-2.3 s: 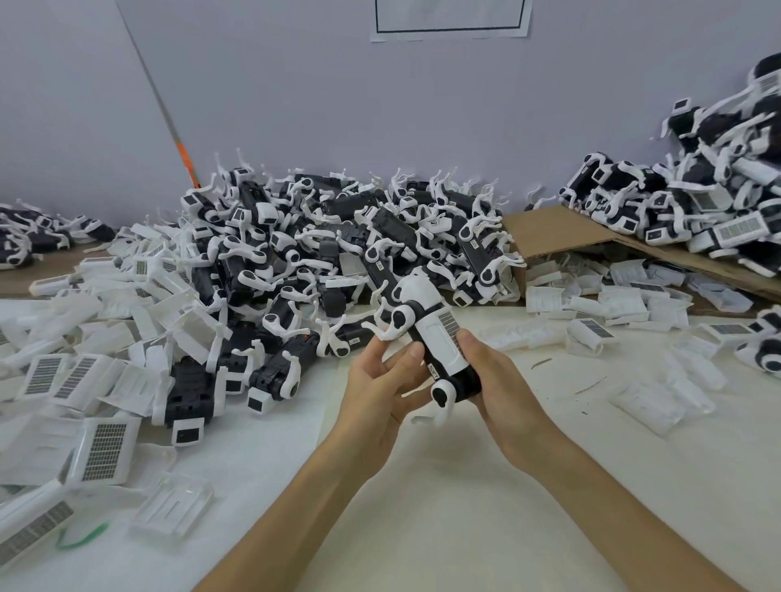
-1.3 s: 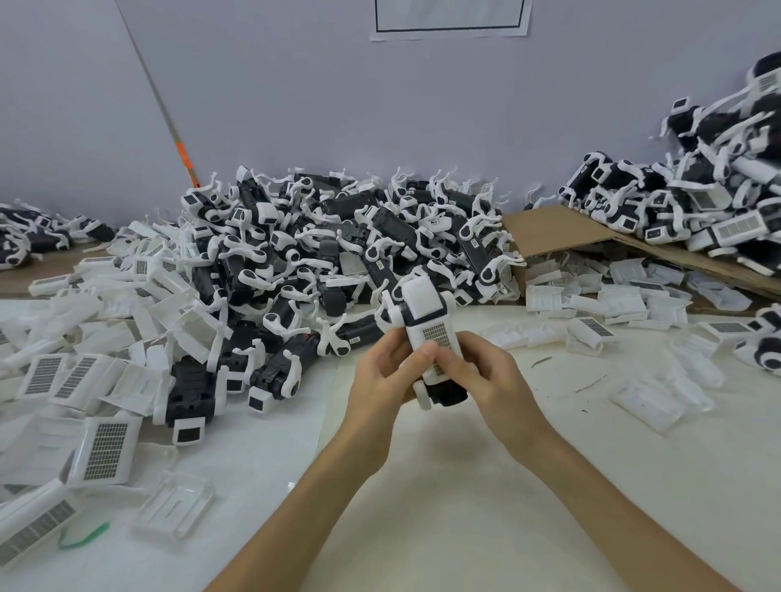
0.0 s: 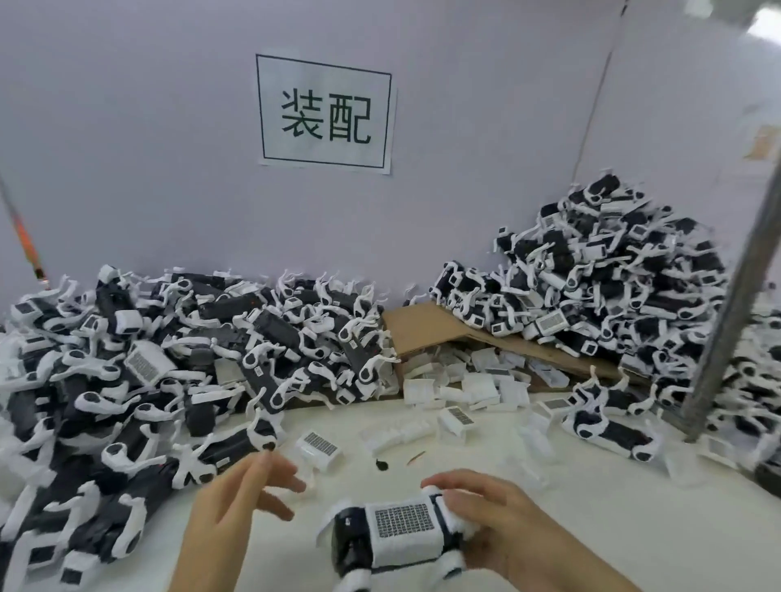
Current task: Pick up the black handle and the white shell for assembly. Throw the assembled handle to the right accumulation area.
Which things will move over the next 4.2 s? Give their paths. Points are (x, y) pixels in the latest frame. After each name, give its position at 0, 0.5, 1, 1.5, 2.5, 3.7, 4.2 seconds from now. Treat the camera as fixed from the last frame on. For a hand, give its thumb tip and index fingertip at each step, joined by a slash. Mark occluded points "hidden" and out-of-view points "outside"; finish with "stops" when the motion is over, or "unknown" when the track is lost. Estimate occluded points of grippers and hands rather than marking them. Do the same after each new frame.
black handle with white legs: hidden hidden hidden hidden (295, 424) (276, 445) (278, 449)
white shell with grille: hidden hidden (299, 474) (299, 474) hidden (354, 416) (355, 415)

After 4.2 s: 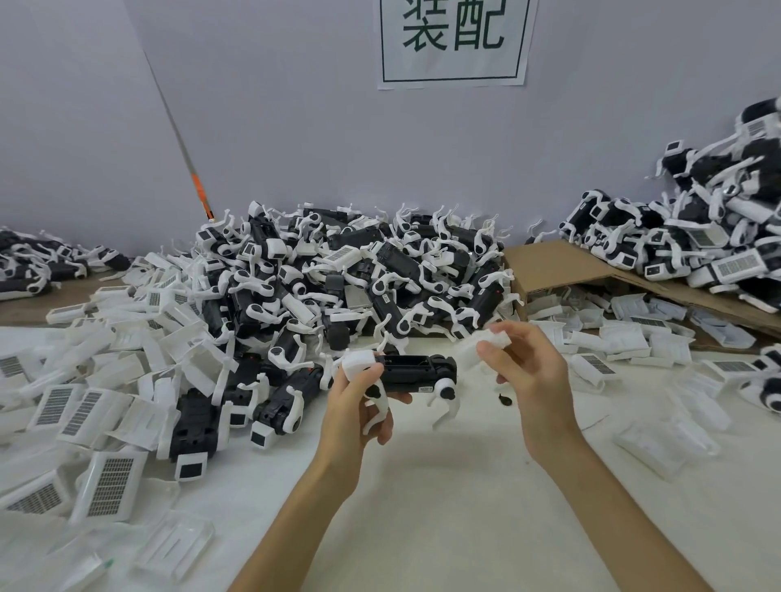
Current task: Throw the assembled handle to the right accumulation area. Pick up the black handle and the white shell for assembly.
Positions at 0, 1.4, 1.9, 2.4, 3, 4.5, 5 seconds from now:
black handle with white legs: (406, 371) (431, 392) (426, 398) (420, 401) (408, 391) hidden hidden
white shell with grille: (480, 350) (445, 391) (436, 405) (425, 408) (403, 381) hidden hidden
left hand: (383, 366)/(390, 367) (445, 407)/(423, 361) (425, 419)/(416, 349) (420, 421)/(413, 364) (383, 360)/(405, 401) unknown
right hand: (478, 344)/(487, 335) (451, 357)/(446, 368) (432, 420)/(421, 374) (416, 422)/(417, 389) (420, 414)/(414, 368) unknown

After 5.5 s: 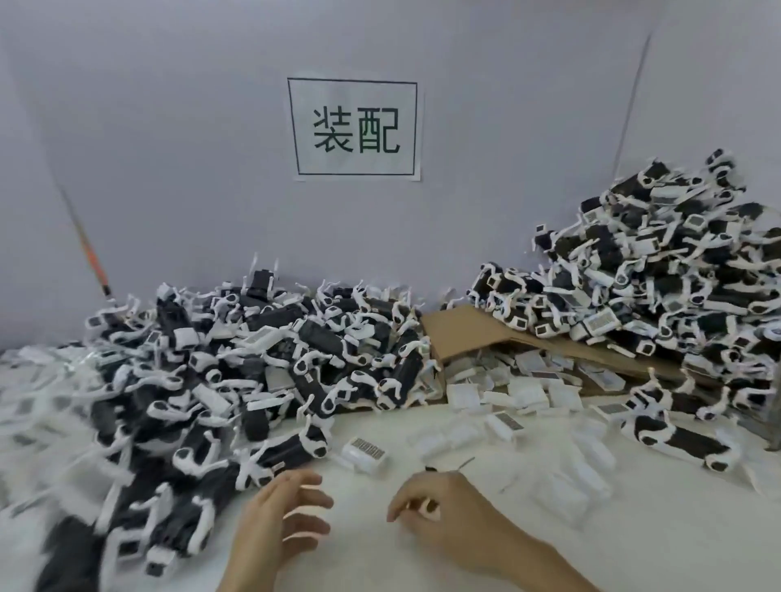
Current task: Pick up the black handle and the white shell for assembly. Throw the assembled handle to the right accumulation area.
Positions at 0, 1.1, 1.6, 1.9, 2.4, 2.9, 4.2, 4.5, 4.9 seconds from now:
black handle with white legs: hidden (372, 381) (351, 467) (320, 470) (298, 470) (323, 473) (338, 471) (336, 462) (329, 470)
white shell with grille: (364, 455) (364, 455) (363, 457) (363, 458) (363, 460) (375, 445) (348, 457) (343, 461) (335, 470)

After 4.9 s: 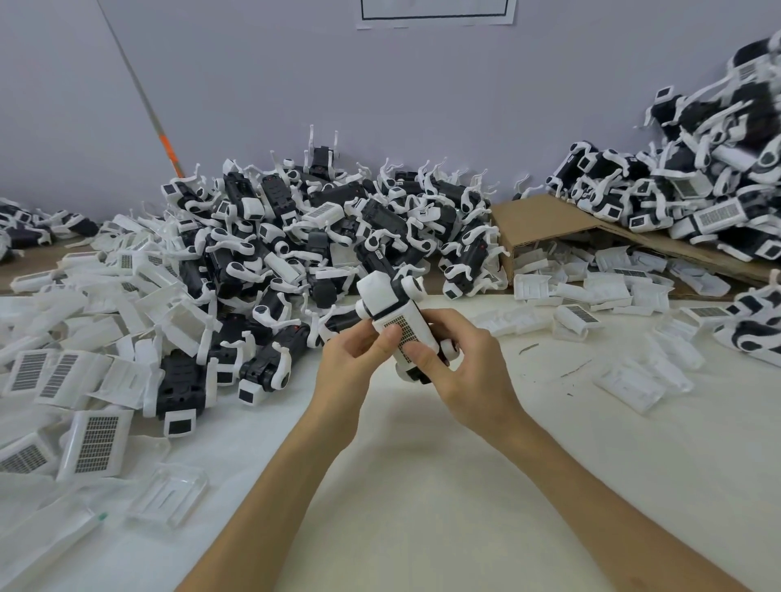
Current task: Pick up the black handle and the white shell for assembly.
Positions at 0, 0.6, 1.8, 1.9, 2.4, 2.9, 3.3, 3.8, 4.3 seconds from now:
black handle with white legs: (402, 327) (412, 331) (420, 333) (420, 332) (422, 334) (423, 339) (416, 340) (419, 342) (418, 347)
white shell with grille: (405, 331) (415, 343) (428, 333) (423, 332) (433, 334) (434, 346) stops
left hand: (398, 327)/(410, 322) (404, 331)/(423, 332) (404, 326)/(437, 331) (403, 326)/(433, 327) (426, 349)/(428, 340) (418, 348)/(431, 348) (412, 346)/(424, 353) (421, 351)/(432, 351) (420, 359)/(423, 372)
right hand: (407, 342)/(408, 317) (385, 361)/(402, 326) (415, 347)/(400, 328) (411, 346)/(409, 329) (411, 335)/(411, 325) (425, 349)/(419, 328) (410, 351)/(414, 334) (415, 349)/(414, 327) (409, 357)/(415, 331)

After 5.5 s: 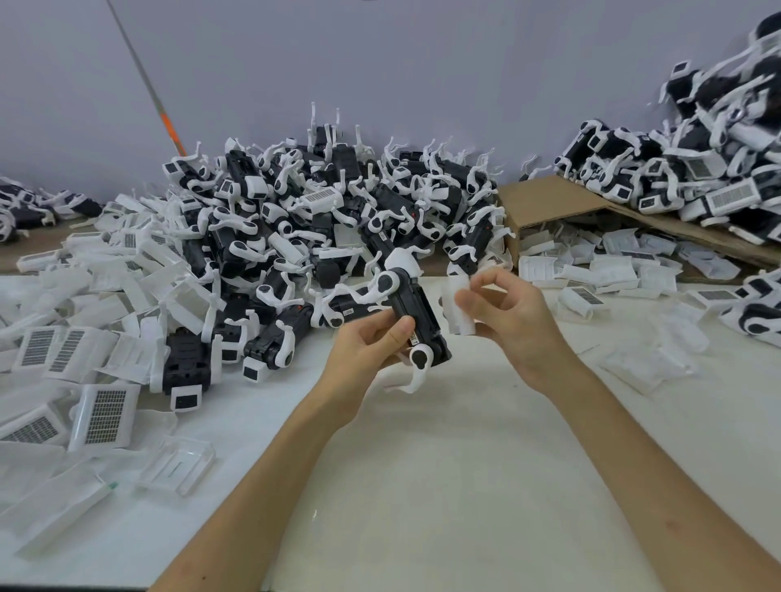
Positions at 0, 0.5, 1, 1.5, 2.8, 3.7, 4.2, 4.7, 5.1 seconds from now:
white shell with grille: (456, 304) (429, 311) (415, 304) (408, 320) (409, 319) (433, 306) (426, 312) (440, 320) (484, 288)
left hand: (414, 318)/(429, 334) (416, 318)/(434, 318) (398, 309)/(426, 311) (410, 317)/(437, 318) (403, 300)/(443, 314) (425, 316)/(445, 306) (427, 332)/(434, 321) (425, 342)/(431, 325) (417, 331)/(426, 320)
right hand: (458, 294)/(467, 292) (436, 303)/(439, 305) (427, 307)/(430, 285) (410, 326)/(413, 305) (402, 322)/(397, 317) (426, 318)/(413, 309) (415, 324)/(414, 296) (417, 340)/(423, 306) (484, 281)/(470, 277)

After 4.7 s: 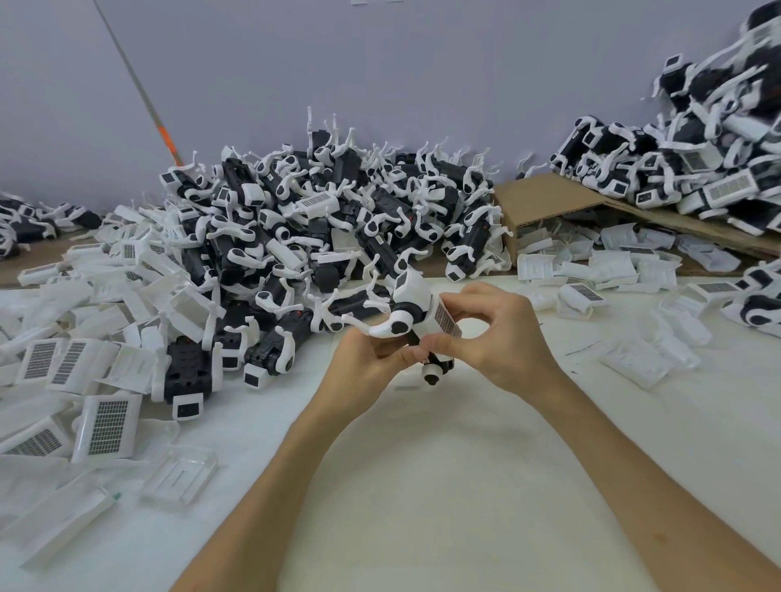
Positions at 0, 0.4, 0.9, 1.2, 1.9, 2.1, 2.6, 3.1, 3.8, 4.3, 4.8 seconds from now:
black handle with white legs: (421, 325) (416, 318) (422, 322) (419, 320) (405, 306) (402, 309) (401, 312) (388, 313) (405, 319) (412, 316) (416, 327)
white shell with grille: (438, 321) (481, 288) (439, 312) (434, 312) (413, 298) (412, 301) (406, 304) (393, 309) (410, 319) (417, 317) (421, 335)
left hand: (425, 344)/(430, 327) (416, 333)/(424, 322) (427, 332)/(437, 314) (426, 326)/(436, 309) (409, 314)/(423, 319) (409, 318)/(422, 322) (403, 315)/(420, 325) (416, 321)/(431, 311) (426, 344)/(434, 317) (431, 335)/(430, 307) (433, 354)/(444, 338)
right hand: (416, 342)/(421, 308) (481, 281)/(467, 278) (435, 307)/(433, 280) (429, 311)/(432, 285) (429, 308)/(424, 286) (427, 311)/(419, 290) (428, 315)/(406, 292) (407, 324)/(409, 286) (415, 314)/(412, 307) (424, 308)/(420, 312) (407, 323)/(401, 312)

